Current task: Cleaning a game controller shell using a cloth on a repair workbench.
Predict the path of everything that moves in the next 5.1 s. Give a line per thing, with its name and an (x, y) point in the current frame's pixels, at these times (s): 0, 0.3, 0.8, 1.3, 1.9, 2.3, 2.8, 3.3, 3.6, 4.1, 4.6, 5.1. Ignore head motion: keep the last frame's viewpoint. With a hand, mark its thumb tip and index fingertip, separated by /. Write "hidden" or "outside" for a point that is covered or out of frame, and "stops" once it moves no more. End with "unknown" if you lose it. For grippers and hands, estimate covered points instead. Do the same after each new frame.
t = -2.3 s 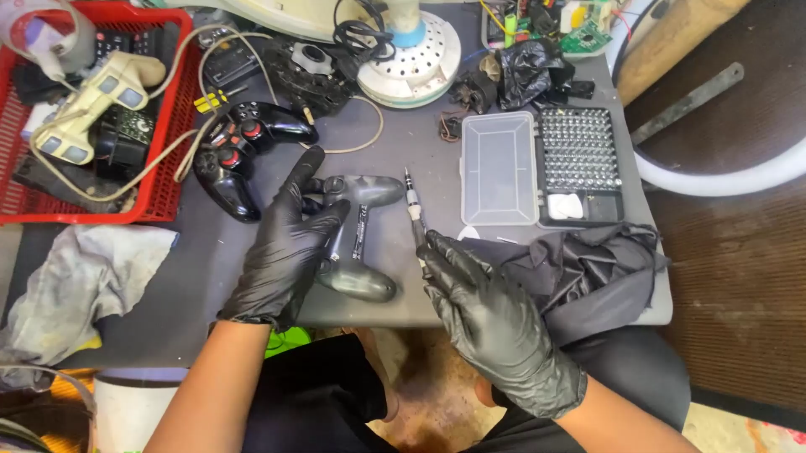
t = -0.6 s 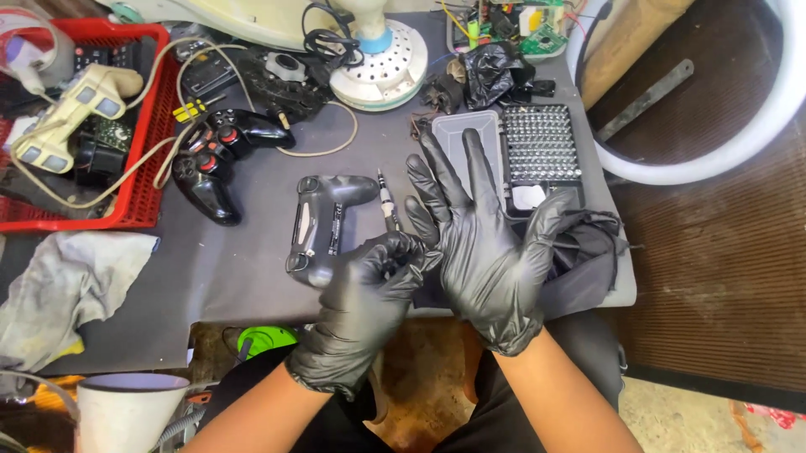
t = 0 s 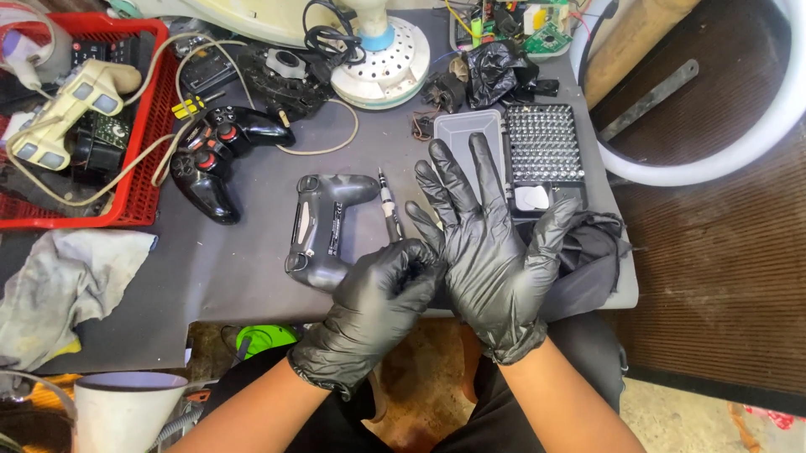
left hand: (432, 273)/(434, 259) (407, 237)/(402, 227) (406, 244)/(408, 239) (394, 233)/(396, 228) (387, 223)/(388, 212) (401, 245)/(402, 229) (398, 229)/(387, 219) (395, 218)/(380, 218) (402, 230)/(386, 214) (409, 238)/(390, 209) (397, 254)/(391, 225) (414, 249)/(402, 240)
right hand: (565, 204)/(471, 138) (557, 205)/(464, 137) (546, 201)/(453, 149) (533, 206)/(446, 151) (527, 208)/(443, 156) (525, 209)/(440, 158) (512, 212)/(418, 170) (501, 222)/(404, 181) (483, 220)/(392, 190) (486, 221)/(388, 198) (462, 238)/(378, 222) (448, 234)/(379, 229)

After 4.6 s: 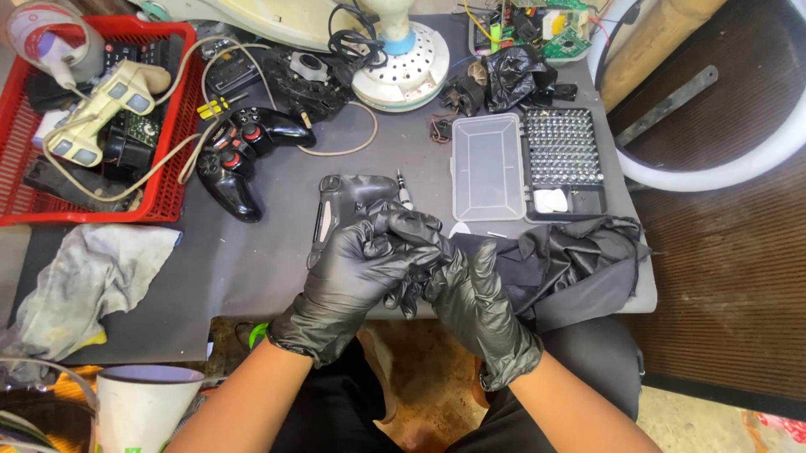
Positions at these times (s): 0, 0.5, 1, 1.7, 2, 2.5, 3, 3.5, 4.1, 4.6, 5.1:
left hand: (420, 255)/(415, 226) (438, 250)/(426, 241) (419, 246)/(413, 216) (433, 276)/(422, 256) (429, 271)/(420, 265) (425, 279)/(420, 256) (425, 285)/(414, 254) (422, 278)/(422, 259) (411, 259)/(418, 250) (429, 289)/(424, 272) (425, 273)/(414, 243)
right hand: (487, 241)/(403, 223) (473, 236)/(405, 229) (501, 243)/(416, 231) (427, 257)/(420, 258) (430, 260)/(419, 258) (410, 272)/(405, 264) (418, 261)/(410, 270) (413, 266)/(397, 275) (454, 263)/(435, 257) (407, 274)/(402, 278) (414, 266)/(404, 263)

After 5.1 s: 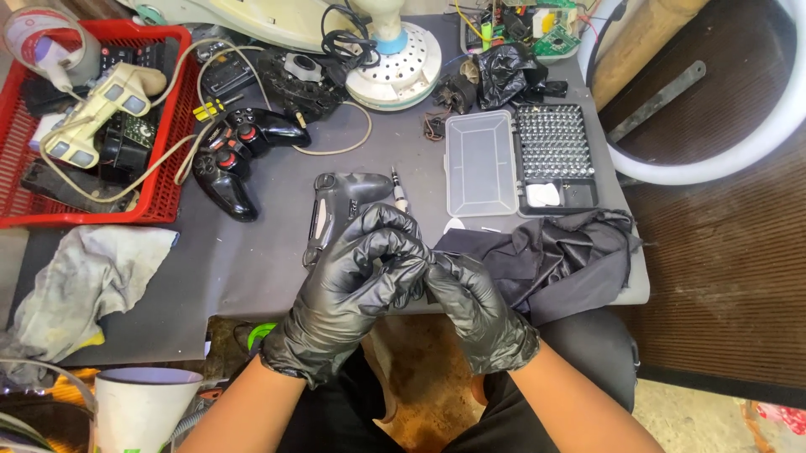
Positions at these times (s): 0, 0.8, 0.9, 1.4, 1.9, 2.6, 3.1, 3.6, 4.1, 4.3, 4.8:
left hand: (416, 261)/(405, 233) (400, 235)/(401, 211) (403, 243)/(401, 218) (420, 249)/(409, 237) (419, 246)/(410, 246) (392, 248)/(396, 232) (412, 245)/(406, 228) (416, 268)/(411, 233) (401, 259)/(419, 247) (392, 256)/(404, 234) (395, 258)/(395, 221)
right hand: (407, 257)/(398, 255) (428, 248)/(426, 230) (425, 250)/(424, 233) (420, 253)/(429, 249) (427, 248)/(423, 251) (421, 260)/(402, 241) (418, 247)/(402, 235) (422, 247)/(409, 240) (424, 248)/(413, 246) (413, 263)/(418, 236) (451, 243)/(444, 225)

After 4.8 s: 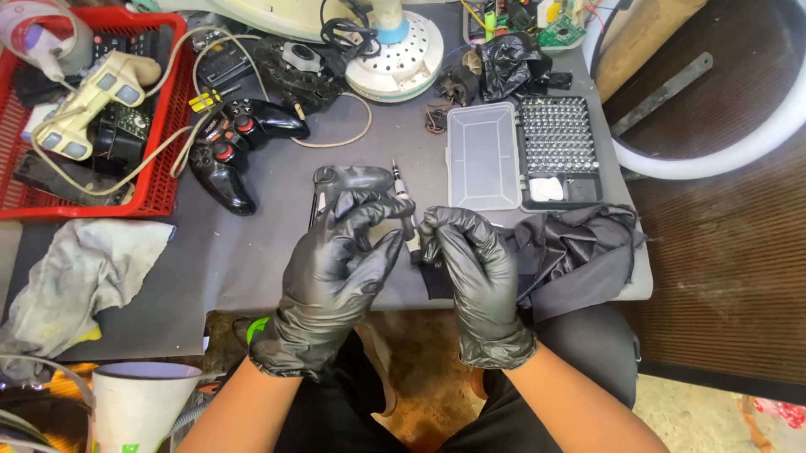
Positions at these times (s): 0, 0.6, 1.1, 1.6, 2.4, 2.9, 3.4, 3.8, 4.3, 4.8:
left hand: (396, 256)/(395, 218) (271, 205)/(387, 154) (274, 218)/(372, 151) (294, 218)/(331, 173) (300, 198)/(409, 176) (305, 185)/(403, 172) (300, 205)/(404, 138) (327, 204)/(418, 145) (280, 169)/(319, 123) (370, 146)/(348, 108)
right hand: (453, 240)/(445, 222) (451, 230)/(459, 193) (427, 243)/(428, 228) (478, 236)/(450, 221) (424, 246)/(425, 234) (401, 248)/(400, 233) (399, 227)/(416, 188) (411, 247)/(412, 237) (358, 341)/(350, 312) (374, 313)/(357, 308)

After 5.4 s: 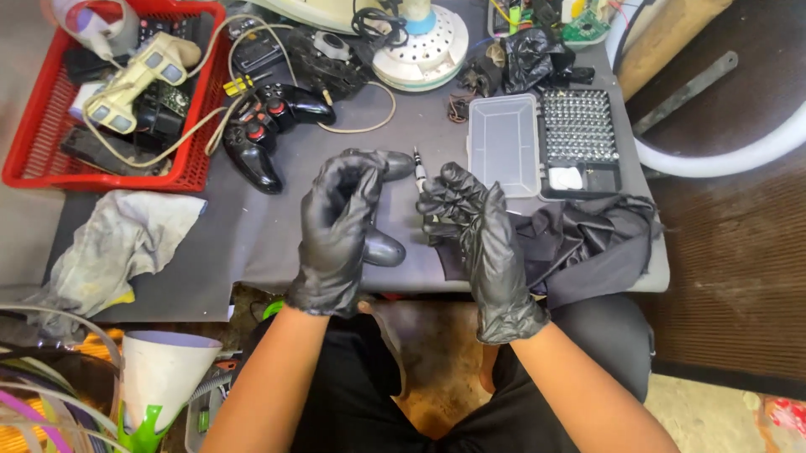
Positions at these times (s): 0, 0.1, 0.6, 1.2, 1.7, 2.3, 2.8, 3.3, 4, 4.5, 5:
black PS4 game controller: (370, 216) (370, 216) (349, 204) (317, 200) (395, 226) (458, 204) (415, 229) (423, 250) (413, 251) (380, 194) (360, 193)
left hand: (372, 177)/(384, 168) (353, 190)/(353, 176) (363, 203)/(362, 199) (366, 203)/(336, 156) (425, 229)/(399, 172) (443, 230)/(448, 180) (374, 205)/(372, 164) (427, 211)/(422, 193) (408, 196)/(397, 182) (304, 187)/(303, 177) (293, 195)/(286, 178)
right hand: (482, 219)/(458, 197) (486, 188)/(443, 177) (378, 270)/(374, 233) (396, 267)/(390, 233) (448, 205)/(440, 189) (463, 212)/(451, 188) (441, 200)/(415, 188) (452, 214)/(423, 206) (429, 215)/(408, 228) (422, 251)/(427, 177) (414, 265)/(406, 250)

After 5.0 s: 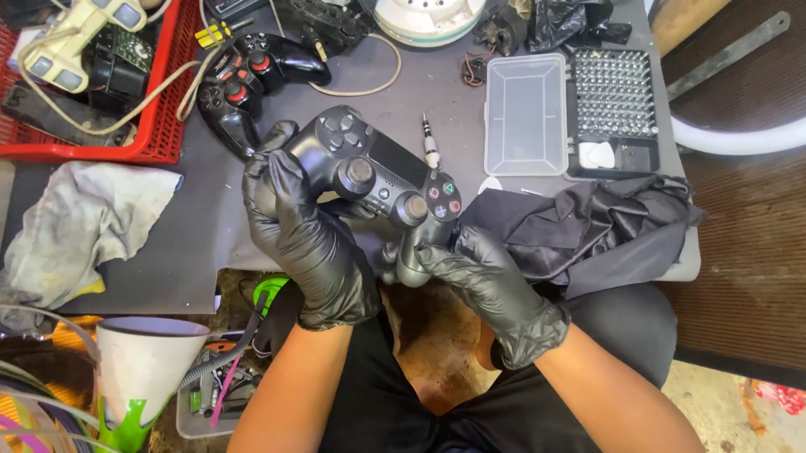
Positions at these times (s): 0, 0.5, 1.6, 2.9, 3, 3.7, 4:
black PS4 game controller: (378, 184) (397, 171) (362, 202) (346, 202) (355, 198) (359, 228) (333, 210)
left hand: (282, 173)/(272, 150) (360, 174)/(339, 146) (397, 226)/(415, 229) (423, 210)/(424, 167) (416, 229)/(412, 196) (414, 222)/(393, 188) (408, 214)/(383, 180)
right hand: (424, 254)/(414, 235) (438, 250)/(436, 218) (445, 257)/(423, 217) (440, 251)/(412, 239) (441, 241)/(409, 259) (384, 262)/(410, 193) (412, 254)/(422, 204)

